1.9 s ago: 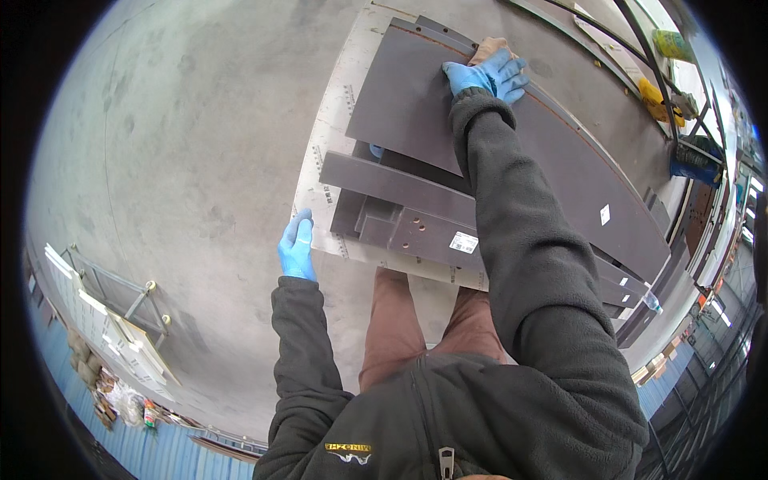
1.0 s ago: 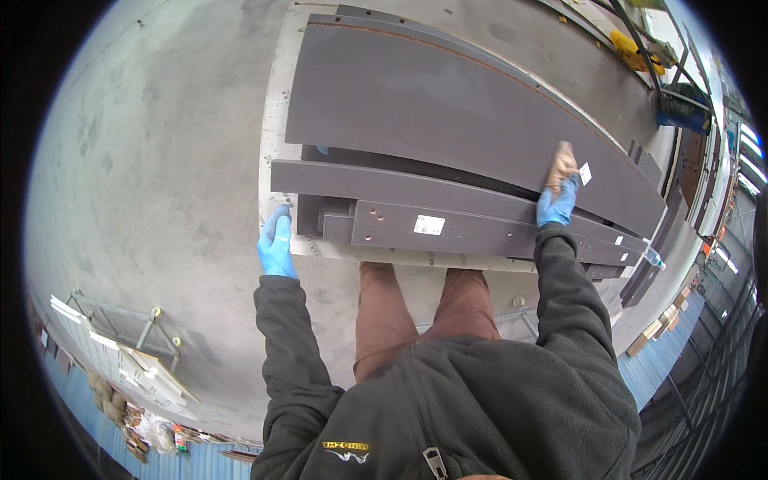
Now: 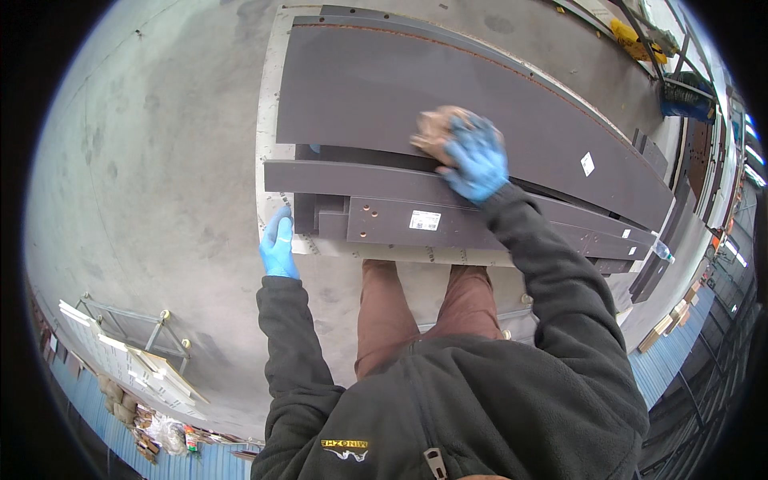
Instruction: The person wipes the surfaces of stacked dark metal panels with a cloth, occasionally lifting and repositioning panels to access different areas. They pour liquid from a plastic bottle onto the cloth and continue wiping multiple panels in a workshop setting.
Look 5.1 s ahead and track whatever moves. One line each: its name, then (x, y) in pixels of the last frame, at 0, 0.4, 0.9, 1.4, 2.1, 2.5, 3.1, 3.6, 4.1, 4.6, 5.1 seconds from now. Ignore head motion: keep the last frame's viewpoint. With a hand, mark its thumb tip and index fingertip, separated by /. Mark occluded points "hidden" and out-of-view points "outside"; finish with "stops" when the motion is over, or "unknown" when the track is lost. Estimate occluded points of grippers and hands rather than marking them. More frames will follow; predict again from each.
tan wiping cloth: (444, 132) (385, 61) (481, 67) (420, 128) (580, 181) (595, 188) (651, 220) (664, 240) (642, 266) (636, 253) (640, 260)
left hand: (285, 219)/(285, 209) (289, 220)/(289, 209) (279, 212)/(275, 201) (315, 194)/(307, 182) (530, 168)/(522, 142) (510, 175)/(501, 144) (519, 161)/(506, 133) (656, 216)/(661, 199) (634, 290)/(624, 282) (599, 231)/(588, 223) (578, 247)/(582, 222)
right hand: (443, 170)/(446, 142) (383, 91)/(386, 68) (454, 75)/(472, 64) (423, 159)/(415, 144) (579, 199)/(582, 194) (592, 206)/(595, 200) (649, 230)/(652, 226) (667, 246)/(668, 243) (651, 272)/(645, 266) (643, 258)/(640, 251) (646, 263)/(647, 261)

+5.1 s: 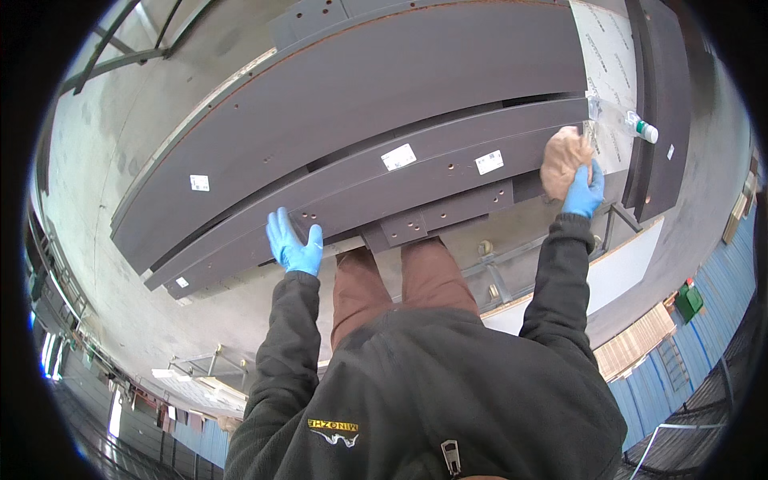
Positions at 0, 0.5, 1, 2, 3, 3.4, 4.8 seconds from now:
tan wiping cloth: (565, 162) (559, 122) (404, 162) (458, 147) (504, 144) (322, 239) (579, 126)
left hand: (315, 230)/(280, 208) (311, 238)/(259, 210) (316, 234)/(263, 206) (334, 234)/(304, 207) (311, 244)/(318, 235) (276, 237)/(317, 224) (300, 235)/(310, 227)
right hand: (580, 164)/(588, 156) (536, 135)/(564, 115) (381, 193)/(400, 154) (453, 168)/(461, 158) (484, 161)/(510, 144) (320, 260)/(302, 244) (570, 128)/(586, 122)

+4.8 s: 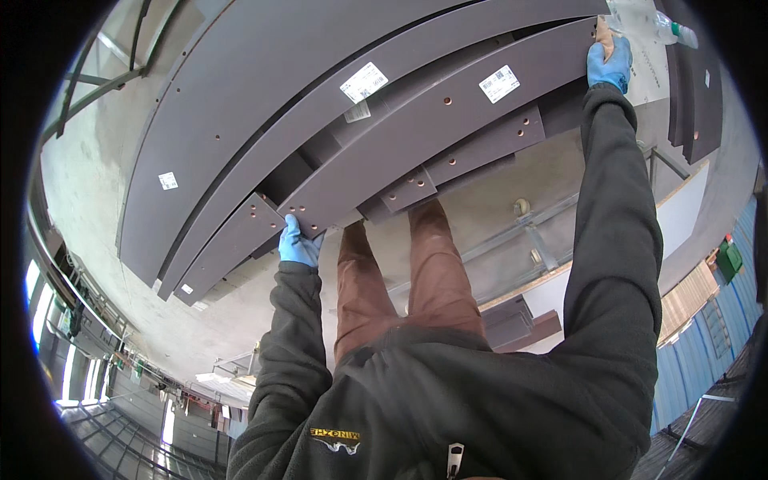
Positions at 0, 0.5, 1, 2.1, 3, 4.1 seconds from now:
tan wiping cloth: (605, 38) (367, 155) (368, 247) (471, 114) (514, 75) (558, 59)
narrow dark gray panel with drilled holes and label: (430, 124) (432, 116) (429, 119) (458, 199) (426, 158) (436, 147)
left hand: (286, 216)/(299, 205) (272, 211)/(302, 200) (270, 202)/(309, 189) (307, 353)/(250, 306) (301, 256)/(301, 241) (315, 243)/(320, 233)
right hand: (594, 41)/(611, 34) (358, 183)/(343, 155) (380, 248)/(372, 236) (520, 140)/(503, 125) (504, 100)/(525, 73) (528, 70)/(547, 49)

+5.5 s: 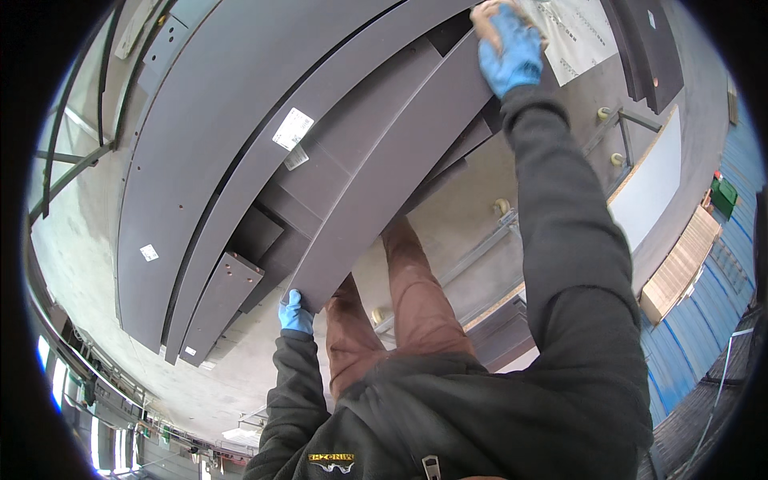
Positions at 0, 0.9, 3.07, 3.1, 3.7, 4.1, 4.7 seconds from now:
tan wiping cloth: (502, 24) (500, 27) (324, 220) (344, 195) (542, 16) (552, 68) outside
narrow dark gray panel with drilled holes and label: (394, 162) (385, 180) (393, 159) (402, 153) (385, 172) (403, 151) (462, 120)
left hand: (293, 289)/(297, 279) (297, 289)/(299, 279) (282, 265)/(285, 258) (282, 265)/(285, 259) (278, 271)/(281, 269) (278, 269)/(279, 263) (355, 331)/(355, 301)
right hand: (482, 42)/(490, 17) (486, 31)/(486, 16) (348, 233)/(337, 212) (363, 218)/(354, 196) (535, 26)/(538, 23) (570, 47)/(562, 56) unknown

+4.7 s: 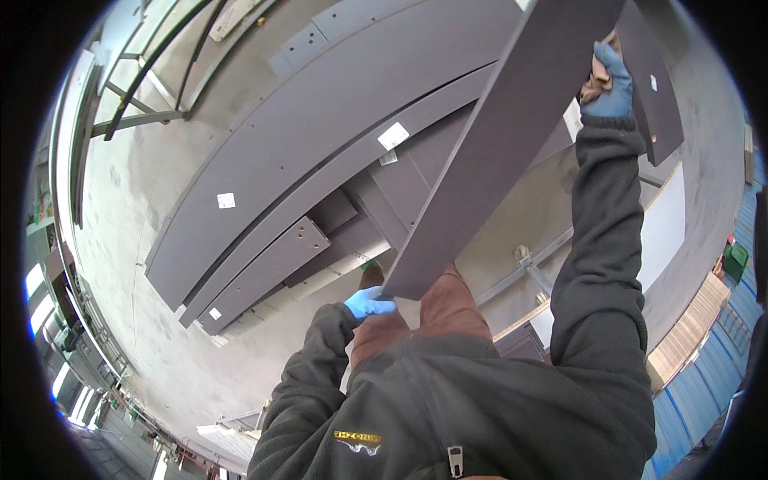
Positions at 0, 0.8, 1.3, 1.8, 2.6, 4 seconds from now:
tan wiping cloth: (600, 72) (249, 260) (335, 264) (501, 117) (468, 156) (431, 161)
narrow dark gray panel with drilled holes and label: (504, 144) (331, 276) (394, 222) (396, 227) stops
left hand: (394, 309)/(395, 289) (240, 344)/(235, 323) (282, 320)/(283, 309) (289, 322)/(294, 314) stops
right hand: (602, 56)/(600, 51) (252, 308)/(237, 284) (331, 289)/(322, 265) (483, 129)/(505, 112) (441, 197)/(467, 158) (420, 176)/(419, 159)

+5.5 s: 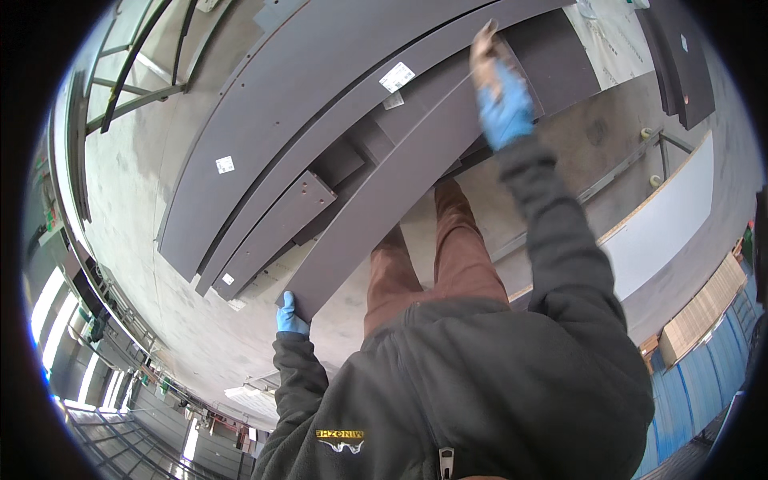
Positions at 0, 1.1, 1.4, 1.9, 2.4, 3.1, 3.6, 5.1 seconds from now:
tan wiping cloth: (486, 58) (564, 102) (480, 120) (453, 92) (453, 92) (453, 92) hidden hidden
narrow dark gray panel with drilled holes and label: (396, 182) (384, 166) (358, 159) (491, 246) (515, 304) (583, 296) (618, 270) (644, 208)
left hand: (286, 293)/(292, 284) (246, 299)/(260, 282) (204, 332)/(214, 299) (189, 315)/(212, 279) (335, 212)/(360, 195) (611, 241)/(604, 245) (653, 211)/(640, 217) (595, 150)/(583, 154)
right hand: (485, 81)/(484, 73) (574, 103)/(568, 102) (513, 118)/(489, 112) (575, 274)/(555, 218) (543, 331)/(540, 308) (577, 328)/(579, 305) (575, 311)/(593, 315) (641, 225)/(627, 227)

